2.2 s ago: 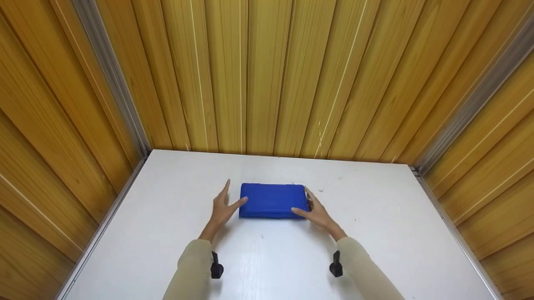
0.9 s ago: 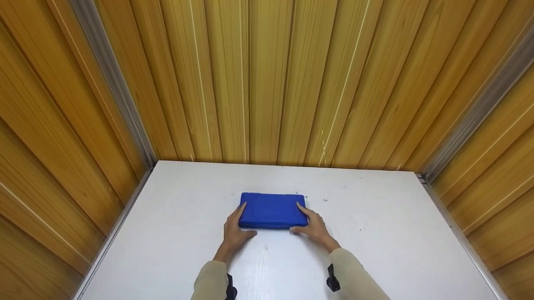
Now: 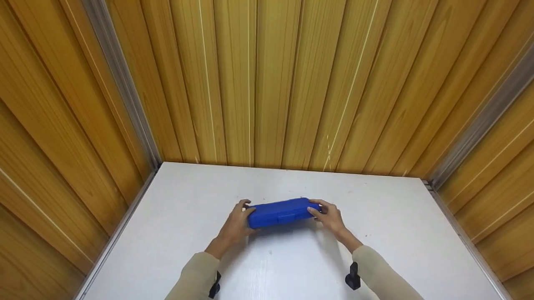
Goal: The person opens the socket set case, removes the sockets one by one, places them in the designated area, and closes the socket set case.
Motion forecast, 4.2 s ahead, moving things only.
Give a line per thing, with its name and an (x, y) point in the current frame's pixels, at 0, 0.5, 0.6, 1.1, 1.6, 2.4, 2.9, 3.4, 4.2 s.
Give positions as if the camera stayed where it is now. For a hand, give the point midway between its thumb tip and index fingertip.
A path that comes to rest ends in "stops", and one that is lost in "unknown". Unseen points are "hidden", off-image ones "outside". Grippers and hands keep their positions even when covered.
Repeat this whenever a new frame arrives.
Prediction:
blue plastic socket set case: (283, 213) (278, 212) (276, 213) (277, 217) (277, 214) (275, 219) (277, 226) (276, 226) (279, 222)
left hand: (261, 220) (262, 219) (262, 218) (257, 223) (258, 220) (256, 227) (254, 234) (250, 234) (254, 232)
right hand: (314, 207) (307, 201) (301, 202) (291, 216) (291, 213) (296, 218) (309, 230) (315, 238) (315, 230)

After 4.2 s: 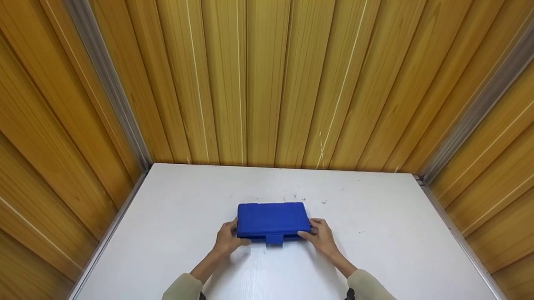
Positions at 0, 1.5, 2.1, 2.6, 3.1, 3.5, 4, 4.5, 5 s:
right hand: (309, 228) (301, 217) (306, 227) (307, 227) unknown

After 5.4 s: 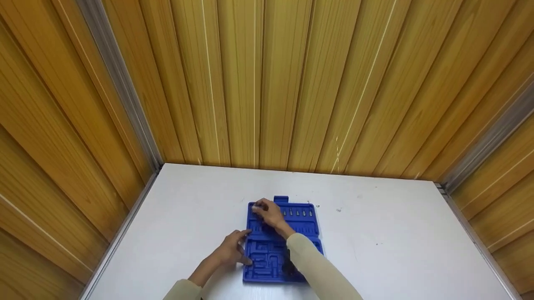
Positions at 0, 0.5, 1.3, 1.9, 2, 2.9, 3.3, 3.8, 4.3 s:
small metal bit socket: (255, 206) (302, 203) (335, 225) (331, 224) stops
right hand: (259, 211) (307, 204) (339, 226) (334, 228) (334, 228) (333, 226) (333, 224) (300, 206) (264, 211)

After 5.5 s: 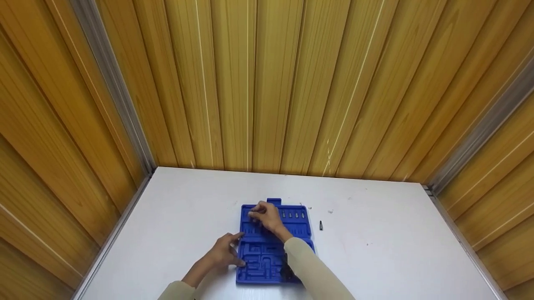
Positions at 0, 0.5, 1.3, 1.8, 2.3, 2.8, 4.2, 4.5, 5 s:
small metal bit socket: (252, 212) (273, 205) (318, 208) (332, 215) (329, 224) stops
right hand: (256, 216) (276, 209) (319, 211) (333, 218) (333, 227) (331, 227) (268, 215) (266, 214) (263, 215)

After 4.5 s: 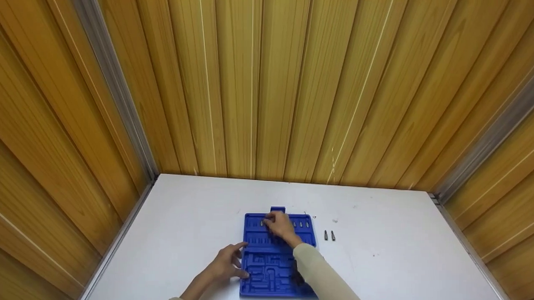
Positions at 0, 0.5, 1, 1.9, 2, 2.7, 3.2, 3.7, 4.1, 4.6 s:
small metal bit socket: (262, 223) (263, 222) (263, 222) (261, 222) (262, 222) (291, 206) (322, 211) (336, 220) (341, 233) (341, 235)
right hand: (269, 223) (267, 224) (266, 223) (265, 225) (265, 226) (293, 209) (323, 214) (338, 225) (344, 236) (343, 239)

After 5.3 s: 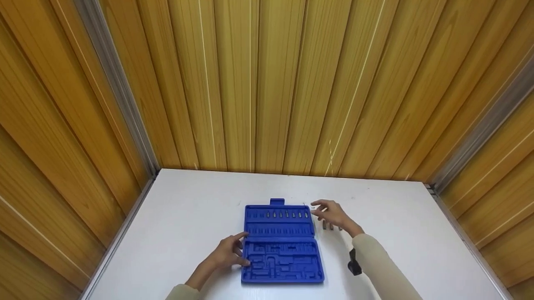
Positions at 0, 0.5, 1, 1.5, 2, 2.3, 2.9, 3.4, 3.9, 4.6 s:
small metal bit socket: (268, 215) (268, 215) (269, 212) (268, 212) (270, 210) (275, 210) (315, 204) (336, 207) (343, 216) (347, 226)
right hand: (316, 212) (277, 214) (270, 215) (271, 216) (272, 215) (280, 213) (318, 206) (337, 211) (345, 219) (352, 228)

